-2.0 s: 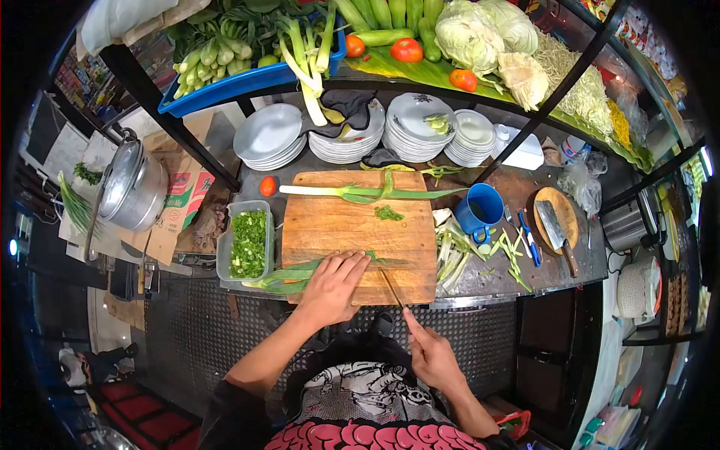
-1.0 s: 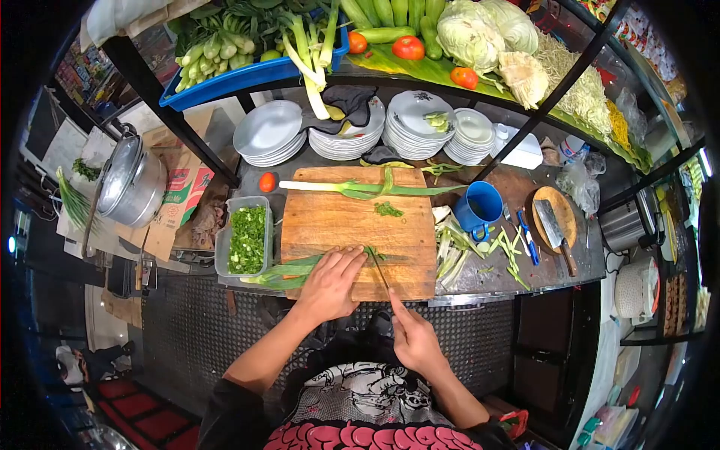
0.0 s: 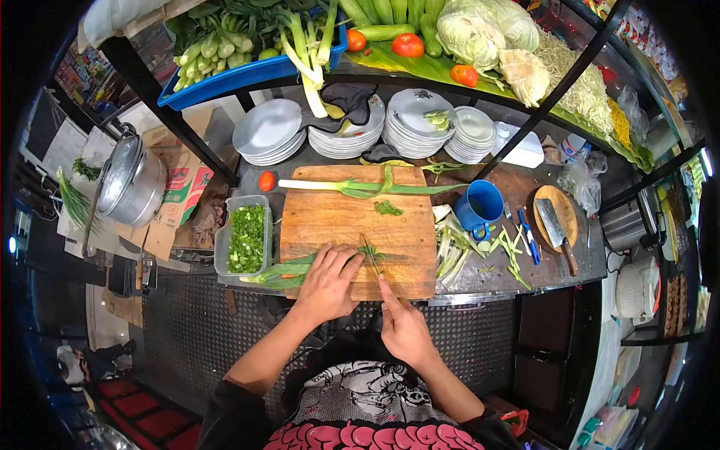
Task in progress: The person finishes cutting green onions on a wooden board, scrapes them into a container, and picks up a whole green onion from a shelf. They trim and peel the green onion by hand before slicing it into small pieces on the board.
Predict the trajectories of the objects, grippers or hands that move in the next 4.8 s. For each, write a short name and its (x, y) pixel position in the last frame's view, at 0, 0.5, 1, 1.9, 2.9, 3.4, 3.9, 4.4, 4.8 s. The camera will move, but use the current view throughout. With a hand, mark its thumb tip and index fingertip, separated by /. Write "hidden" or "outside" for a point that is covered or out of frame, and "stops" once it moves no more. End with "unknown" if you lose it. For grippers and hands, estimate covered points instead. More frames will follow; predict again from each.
small kitchen knife with wooden handle: (378, 273) (387, 289) (387, 299) (380, 285) (389, 306) (375, 282) (390, 309) (370, 278) (385, 307)
left hand: (349, 293)/(360, 256) (354, 298)/(360, 256) (349, 292)/(360, 255) (353, 296)/(358, 255) (352, 295)/(356, 257) (354, 297)/(355, 260) (354, 300)/(354, 261) (345, 271)/(350, 260) (348, 267)/(350, 261)
right hand: (385, 310)/(384, 272) (393, 326)/(392, 290) (393, 336)/(391, 303) (387, 326)/(384, 290) (396, 341)/(394, 308) (382, 318)/(380, 284) (398, 342)/(394, 310) (379, 318)/(375, 280) (391, 342)/(388, 309)

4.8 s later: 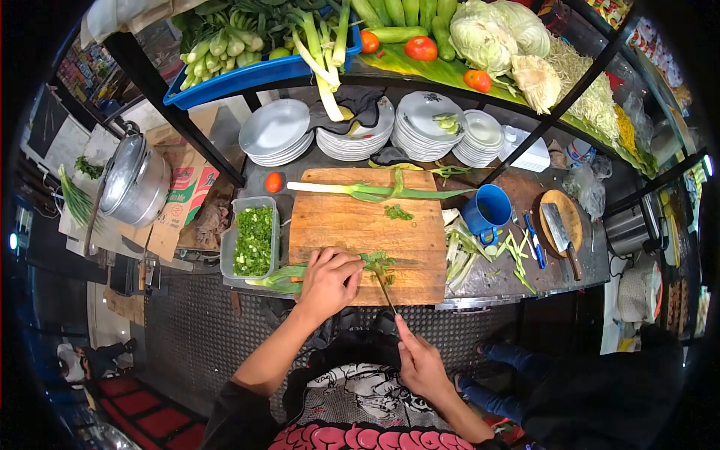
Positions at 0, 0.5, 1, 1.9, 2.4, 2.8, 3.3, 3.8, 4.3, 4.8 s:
small kitchen knife with wooden handle: (395, 312) (382, 291) (380, 289) (375, 282) (383, 303) (376, 290) (378, 299) (385, 316) (372, 289) (367, 283)
left hand: (358, 272)/(361, 265) (357, 271)/(360, 265) (357, 271)/(357, 265) (356, 270)/(357, 265) (357, 271)/(355, 266) (356, 273)/(355, 266) (348, 286)/(355, 268) (354, 307)/(354, 267) (348, 307)/(352, 271) (345, 306)/(352, 271)
right hand: (401, 347)/(398, 314) (390, 331)/(387, 296) (386, 327)/(384, 290) (382, 322)/(379, 286) (390, 339)/(388, 307) (384, 329)/(380, 294) (382, 336)/(381, 301) (390, 350)/(388, 318) (378, 327)/(376, 294) (373, 324)/(372, 286)

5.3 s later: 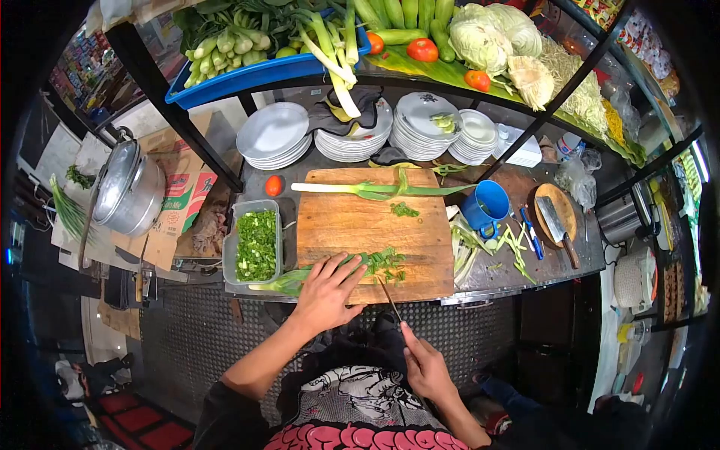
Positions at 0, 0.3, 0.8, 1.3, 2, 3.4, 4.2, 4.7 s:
small kitchen knife with wooden handle: (399, 317) (403, 303) (403, 293) (402, 289) (418, 275) (423, 218) (428, 273) (414, 279)
leafy green onion with cut tips: (303, 280) (303, 281) (305, 280) (308, 280) (304, 279) (307, 277) (315, 270) (309, 270)
small heap of sliced green onion: (389, 263) (391, 264) (393, 258) (398, 257) (395, 256) (396, 213) stops
left hand: (360, 306)/(362, 269) (352, 306)/(363, 269) (352, 306)/(362, 269) (361, 307)/(358, 258) (346, 275)/(347, 264) (345, 269)/(347, 260) (368, 255)/(371, 243) (370, 243)/(367, 239)
right hand: (404, 353)/(403, 321) (408, 339)/(406, 307) (412, 325)/(408, 294) (414, 320)/(406, 290) (450, 288)/(431, 274) (444, 235)/(430, 216) (438, 299)/(437, 274) (420, 312)/(421, 277)

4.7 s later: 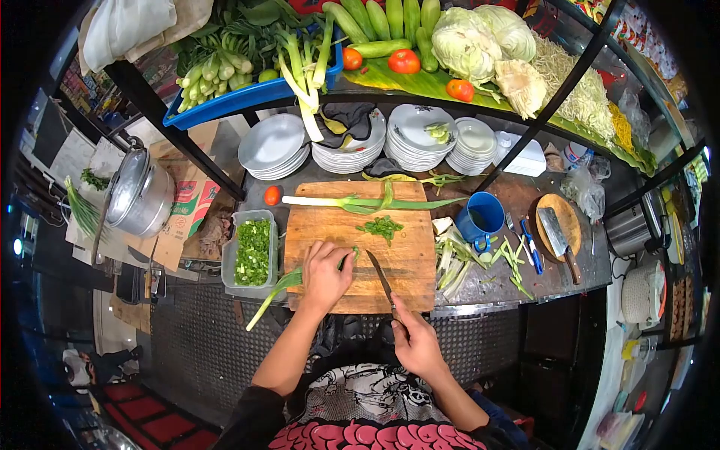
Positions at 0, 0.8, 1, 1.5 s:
small kitchen knife with wooden handle: (389, 292) (372, 286) stops
left hand: (350, 255)/(349, 252) (348, 263)/(350, 256) (343, 273)/(348, 260) (332, 274)/(347, 254)
right hand: (395, 325)/(395, 291) (379, 324)/(378, 289) stops

